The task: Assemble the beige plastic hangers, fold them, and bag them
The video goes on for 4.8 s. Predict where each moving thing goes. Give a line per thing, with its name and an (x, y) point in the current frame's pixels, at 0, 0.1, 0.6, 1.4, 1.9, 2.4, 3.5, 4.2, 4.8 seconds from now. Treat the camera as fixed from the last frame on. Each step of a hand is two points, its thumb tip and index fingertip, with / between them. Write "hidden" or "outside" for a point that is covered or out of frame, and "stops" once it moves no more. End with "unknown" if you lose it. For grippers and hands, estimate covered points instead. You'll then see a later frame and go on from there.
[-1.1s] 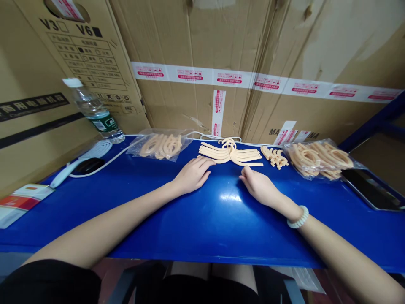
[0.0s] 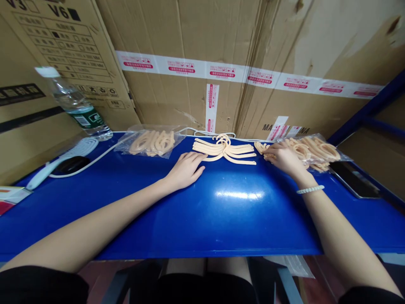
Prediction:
beige plastic hanger: (223, 155) (222, 155) (222, 153) (219, 150) (219, 152) (219, 151) (217, 147) (215, 166) (219, 167)
small beige plastic hook piece: hidden hidden (274, 142) (268, 144) (265, 151) (263, 153) (271, 145) (265, 169) (267, 173)
left hand: (204, 165)/(208, 157) (203, 165)/(208, 158) (202, 164)/(211, 159) (196, 159)/(203, 157) (196, 159)/(203, 158) (195, 159)/(204, 158) (201, 161)/(207, 156) (193, 164)/(193, 167) (197, 169)/(199, 173)
right hand: (266, 156)/(263, 155) (265, 155)/(262, 155) (271, 141)/(269, 141) (250, 154)/(253, 153) (250, 154)/(253, 155) (248, 160)/(255, 159) (253, 151)/(257, 151) (266, 171)/(264, 169) (263, 175)/(266, 173)

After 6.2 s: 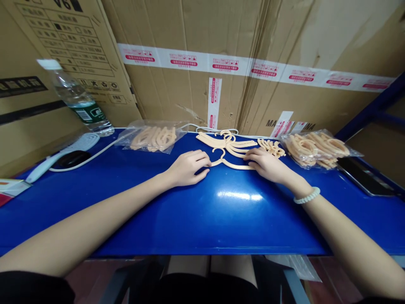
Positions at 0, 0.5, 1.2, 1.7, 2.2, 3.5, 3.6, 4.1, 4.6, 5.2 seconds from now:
left hand: (208, 168)/(210, 168) (208, 167)/(211, 169) (209, 166)/(211, 169) (209, 166)/(211, 169) (207, 164)/(210, 167) (195, 152)/(200, 142) (195, 151)/(199, 141) (192, 151)/(196, 140) (195, 151)/(198, 141) (199, 151)/(202, 142)

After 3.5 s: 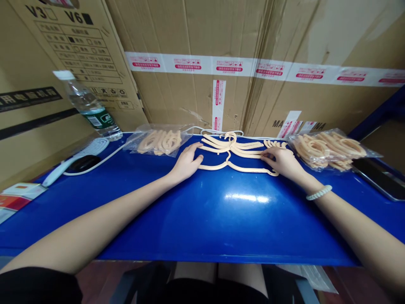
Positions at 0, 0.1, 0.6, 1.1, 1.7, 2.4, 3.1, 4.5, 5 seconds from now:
beige plastic hanger: (230, 149) (230, 149) (229, 150) (229, 148) (226, 146) (226, 146) (225, 147) (227, 151) (228, 158)
small beige plastic hook piece: hidden hidden hidden hidden hidden hidden (287, 144) (279, 150) (275, 152)
left hand: (200, 155)/(204, 145) (200, 154)/(204, 144) (196, 154)/(200, 143) (200, 154)/(202, 144) (204, 154)/(207, 145) (203, 159)/(207, 161) (200, 162)/(205, 163) stops
right hand: (262, 157)/(260, 157) (262, 157)/(260, 157) (269, 154)/(262, 155) (261, 156)/(264, 157) (266, 149)/(265, 145) (290, 142)/(290, 137) (285, 144)/(283, 146) (266, 160)/(271, 160) (262, 167)/(269, 164)

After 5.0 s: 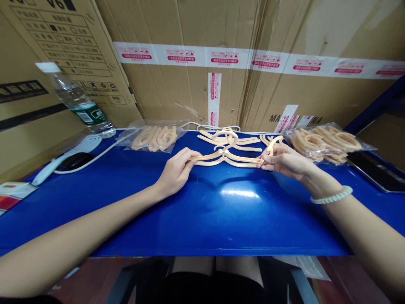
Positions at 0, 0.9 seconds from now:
beige plastic hanger: (223, 152) (218, 141)
small beige plastic hook piece: (271, 146) (291, 135)
right hand: (258, 161)/(265, 158) (287, 135)/(285, 134)

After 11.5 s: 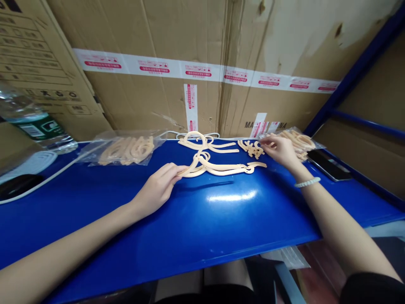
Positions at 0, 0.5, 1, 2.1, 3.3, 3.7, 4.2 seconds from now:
beige plastic hanger: (200, 155) (200, 155) (199, 155) (202, 166) (198, 153) (192, 150) (200, 168)
small beige plastic hook piece: hidden (258, 149) (260, 143) (242, 146) (253, 140) (250, 149) (250, 170)
left hand: (180, 176)/(191, 170) (181, 177)/(191, 170) (180, 174)/(188, 168) (179, 174)/(190, 168) (182, 176)/(188, 168) (176, 169)/(182, 166) (177, 176)/(181, 175)
right hand: (261, 145)/(258, 144) (255, 151)/(252, 153) (261, 136)/(261, 139) (239, 158)/(239, 160) (240, 153)/(240, 148) (253, 144)/(250, 143) (253, 168)/(250, 164)

